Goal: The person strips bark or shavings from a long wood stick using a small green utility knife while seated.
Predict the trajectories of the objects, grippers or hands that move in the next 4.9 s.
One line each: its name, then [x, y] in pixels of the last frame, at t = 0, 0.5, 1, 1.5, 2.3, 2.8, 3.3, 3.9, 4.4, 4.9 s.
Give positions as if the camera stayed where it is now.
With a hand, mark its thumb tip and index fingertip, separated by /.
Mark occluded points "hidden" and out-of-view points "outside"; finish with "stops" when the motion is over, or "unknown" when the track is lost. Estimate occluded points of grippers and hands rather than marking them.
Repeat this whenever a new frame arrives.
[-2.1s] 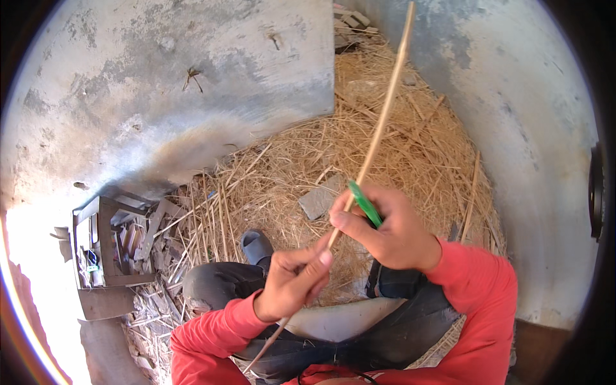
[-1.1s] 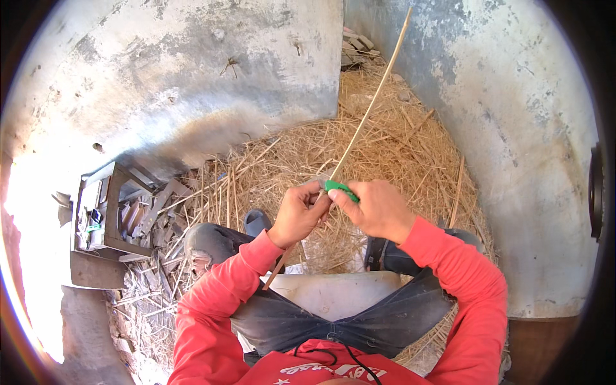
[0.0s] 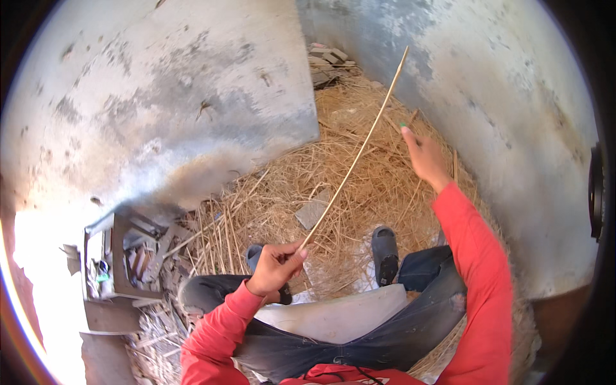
long thin wood stick: [342, 186] [316, 187] [331, 189] [323, 191] [333, 202] [368, 199] [351, 203] [323, 204] [339, 204] [329, 199]
green utility knife: [407, 130] [372, 193] [338, 235] [334, 222] [345, 204] [358, 193] [371, 180] [335, 227] [406, 141] [338, 237]
left hand: [306, 251]/[313, 240] [302, 230]/[313, 218] [311, 231]/[325, 221] [311, 231]/[321, 220] [308, 243]/[324, 236] [319, 264]/[332, 255] [319, 254]/[332, 241] [313, 245]/[317, 229] [316, 260]/[321, 242] [316, 250]/[318, 229]
right hand: [403, 132]/[409, 158] [360, 198]/[375, 205] [326, 242]/[348, 242] [325, 223]/[347, 226] [333, 215]/[341, 214] [432, 113]/[419, 130] [352, 187]/[357, 199] [325, 232]/[335, 227] [398, 144]/[394, 166] [325, 242]/[332, 240]

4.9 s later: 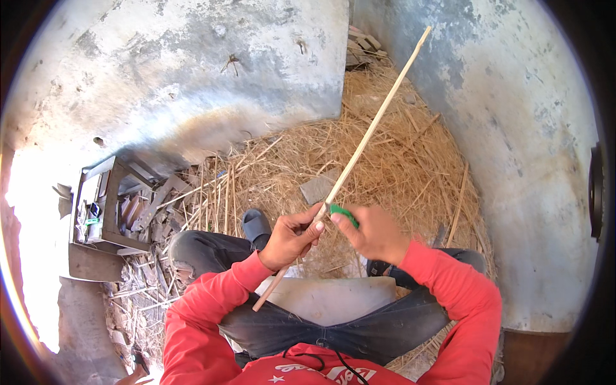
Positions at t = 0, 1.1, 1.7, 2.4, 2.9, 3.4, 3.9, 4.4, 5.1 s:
long thin wood stick: [345, 175] [351, 201] [344, 191] [363, 178] [347, 167] [367, 195] [364, 169] [357, 193] [327, 193]
green utility knife: [346, 216] [387, 177] [354, 192] [352, 198] [351, 203] [381, 176] [411, 147] [397, 164] [357, 186]
left hand: [322, 225]/[327, 204] [341, 227]/[347, 207] [347, 205]/[356, 199] [329, 229]/[341, 216] [332, 208]/[341, 191] [323, 242]/[335, 226] [323, 230]/[337, 210] [333, 241]/[347, 215] [320, 222]/[329, 198]
right hand: [335, 218]/[339, 218] [372, 177]/[378, 189] [350, 196]/[359, 203] [436, 126]/[438, 156] [341, 204]/[355, 209] [445, 116]/[440, 140] [393, 142]/[387, 152] [379, 157]/[378, 165] [339, 195]/[351, 197]

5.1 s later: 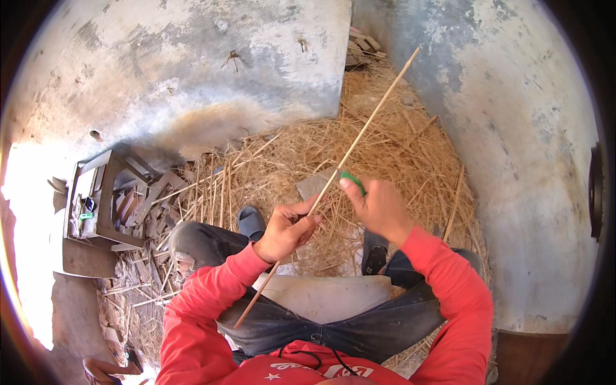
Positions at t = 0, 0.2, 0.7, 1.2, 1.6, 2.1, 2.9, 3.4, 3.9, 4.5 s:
long thin wood stick: [325, 190] [330, 185] [353, 196] [357, 191] [346, 207] [304, 197] [255, 168] [319, 195] [332, 195] [331, 201]
green utility knife: [355, 184] [335, 209] [390, 173] [438, 139] [401, 164] [367, 172] [375, 177] [353, 202] [348, 204] [384, 163]
left hand: [318, 218]/[327, 195] [318, 221]/[327, 197] [319, 241]/[333, 219] [324, 236]/[341, 223] [328, 233]/[343, 216] [311, 189]/[318, 178] [269, 129]/[272, 126] [322, 199]/[328, 184] [319, 217]/[332, 200] [313, 225]/[326, 206]
right hand: [338, 191]/[349, 195] [326, 205]/[342, 203] [462, 116]/[443, 133] [413, 127]/[416, 134] [374, 162]/[373, 173] [366, 172]/[367, 197] [369, 175]/[378, 198] [344, 201]/[355, 210] [343, 202]/[347, 195] [370, 167]/[374, 174]

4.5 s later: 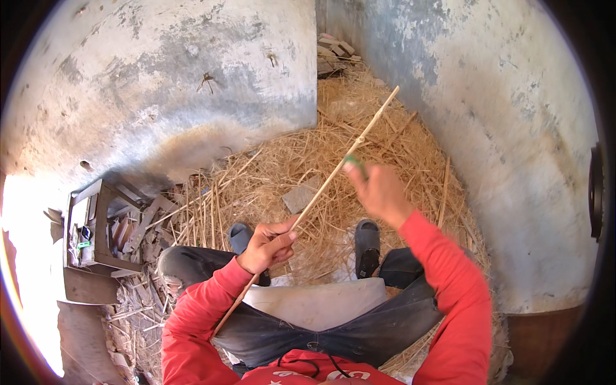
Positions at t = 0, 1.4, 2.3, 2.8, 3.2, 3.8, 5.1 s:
long thin wood stick: [308, 210] [327, 219] [311, 291] [353, 261] [358, 252] [301, 270] [290, 246]
green utility knife: [357, 167] hidden [376, 262] [401, 256] [383, 259] [342, 260] [303, 242]
left hand: [293, 235]/[304, 216] [304, 252]/[312, 228] [281, 337]/[300, 310] [293, 326]/[303, 304] [303, 319]/[310, 302] [266, 311]/[263, 314] [265, 285]/[262, 283]
right hand: [342, 173]/[350, 178] [431, 111]/[424, 135] [337, 253]/[333, 252] [360, 259]/[361, 256] [354, 261]/[354, 265] [346, 264]/[336, 266] [301, 246]/[314, 254]

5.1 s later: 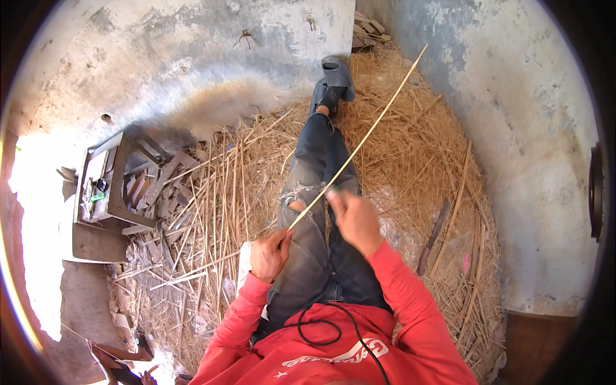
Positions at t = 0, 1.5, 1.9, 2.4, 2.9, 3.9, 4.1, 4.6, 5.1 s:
long thin wood stick: [320, 196] [295, 118] [229, 111] [225, 181] [283, 205] [283, 213] [278, 236] [283, 244] [286, 242]
green utility knife: [335, 192] [314, 208] [326, 193] [350, 208] [338, 180] [322, 178] [389, 141] [350, 164] [321, 217]
left hand: [290, 236]/[287, 234] [276, 189]/[278, 185] [280, 176]/[288, 166] [273, 193]/[270, 175] [287, 203]/[286, 202] [291, 207]/[289, 210] [287, 226]/[285, 224] [295, 233]/[295, 234] [296, 236]/[297, 238]
right hand: [334, 193]/[343, 205] [297, 208]/[305, 206] [305, 206]/[314, 193] [341, 208]/[346, 195] [325, 191]/[341, 186] [319, 173]/[336, 181] [373, 134]/[378, 150] [332, 178]/[346, 186] [316, 212]/[334, 209]

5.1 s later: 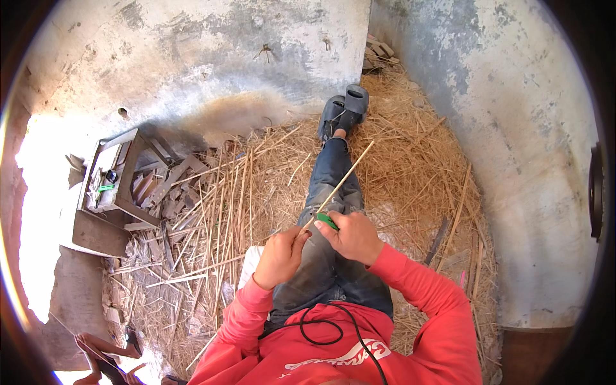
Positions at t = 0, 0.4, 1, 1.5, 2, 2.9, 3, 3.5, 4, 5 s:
long thin wood stick: [293, 242] [285, 248] [288, 240] [287, 237] [288, 247] [265, 226] [276, 219] [292, 211] [286, 222] [276, 229]
green utility knife: [327, 220] [342, 207] [333, 192] [321, 204] [354, 172] [373, 160] [365, 155] [335, 164] [331, 169] hidden
left hand: [303, 236]/[303, 238] [300, 237]/[304, 236] [297, 232]/[306, 234] [296, 229]/[305, 236] [301, 240]/[306, 243] [275, 217]/[275, 208] [282, 214]/[282, 203] [301, 204]/[299, 187] [295, 210]/[293, 199] [280, 222]/[290, 220]
right hand: [324, 215]/[339, 215] [331, 209]/[344, 212] [325, 194]/[336, 200] [316, 202]/[328, 202] [348, 178]/[357, 189] [359, 156]/[358, 168] [345, 156]/[345, 163] [318, 165]/[320, 172] [316, 172]/[329, 181] [377, 127]/[371, 153]

